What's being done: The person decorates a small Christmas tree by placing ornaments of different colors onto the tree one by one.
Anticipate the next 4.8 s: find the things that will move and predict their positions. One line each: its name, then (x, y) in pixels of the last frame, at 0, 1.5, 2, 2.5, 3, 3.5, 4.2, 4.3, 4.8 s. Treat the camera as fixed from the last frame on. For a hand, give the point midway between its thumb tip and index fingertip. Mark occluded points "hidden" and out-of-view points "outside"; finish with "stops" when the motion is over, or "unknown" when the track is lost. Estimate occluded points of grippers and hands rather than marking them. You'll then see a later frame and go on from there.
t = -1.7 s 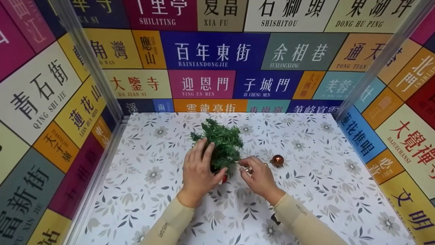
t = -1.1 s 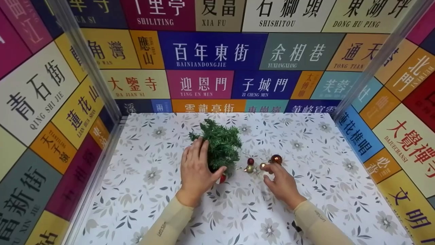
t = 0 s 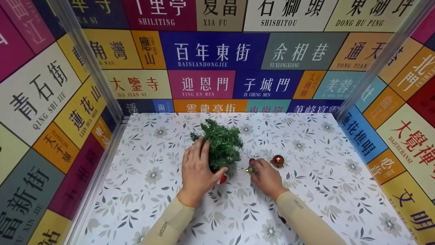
left hand: (222, 152) (215, 153) (212, 153) (210, 153) stops

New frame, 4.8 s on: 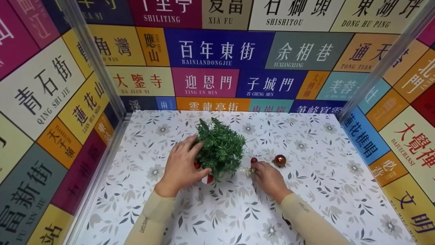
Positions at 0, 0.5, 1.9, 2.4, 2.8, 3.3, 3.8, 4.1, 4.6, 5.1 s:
small shiny gold ornament: (251, 170) (248, 172) (234, 173) (230, 173) (228, 173) (229, 174) (227, 177) (220, 185) stops
left hand: (211, 152) (211, 152) (212, 156) (220, 166) (226, 169) (222, 170) stops
right hand: (257, 167) (253, 169) (238, 170) (236, 169) (235, 171) (234, 171) (232, 173) (231, 173) (228, 173) (226, 175)

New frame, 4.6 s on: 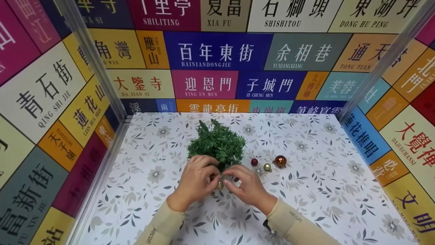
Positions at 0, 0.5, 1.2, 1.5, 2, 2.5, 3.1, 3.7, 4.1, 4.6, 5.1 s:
left hand: (222, 171) (221, 172) (214, 177) (215, 174) (214, 173) (213, 175) (214, 173) (214, 173) (214, 176) (218, 168) (219, 168)
right hand: (228, 175) (226, 176) (225, 180) (226, 177) (226, 175) (225, 182) (225, 177) (225, 178) (227, 179) (238, 180) (250, 180)

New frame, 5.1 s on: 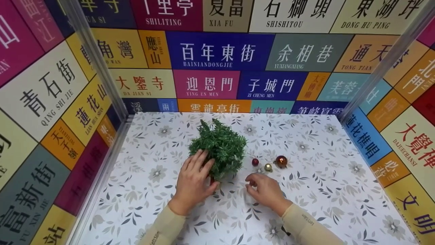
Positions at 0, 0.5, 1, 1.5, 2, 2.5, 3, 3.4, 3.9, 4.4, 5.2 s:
left hand: (220, 167) (220, 167) (220, 168) (220, 167) (219, 168) (215, 167) (212, 167) stops
right hand: (251, 180) (259, 179) (272, 169) (273, 163) (270, 163) (270, 163) (270, 163) (270, 164) (270, 164) (270, 164) (268, 162)

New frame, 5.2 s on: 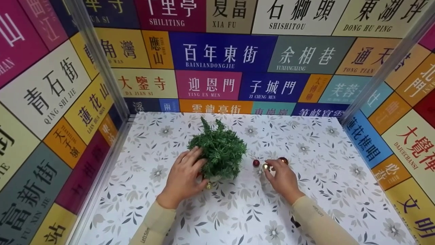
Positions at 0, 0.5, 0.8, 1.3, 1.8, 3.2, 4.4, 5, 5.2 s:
small gold ball ornament: (266, 167) (256, 167) (248, 168) (236, 166) (229, 166) (220, 174) (216, 182) (217, 170) (217, 167)
right hand: (269, 163) (259, 164) (252, 165) (241, 162) (234, 163) (226, 171) (222, 170) (225, 159) (225, 158)

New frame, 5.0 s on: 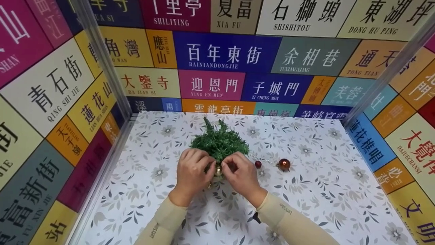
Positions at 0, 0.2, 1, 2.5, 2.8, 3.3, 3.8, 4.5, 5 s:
right hand: (228, 160) (228, 158) (229, 155) (228, 159) (228, 159) (233, 161) (258, 176) (267, 169) (262, 161)

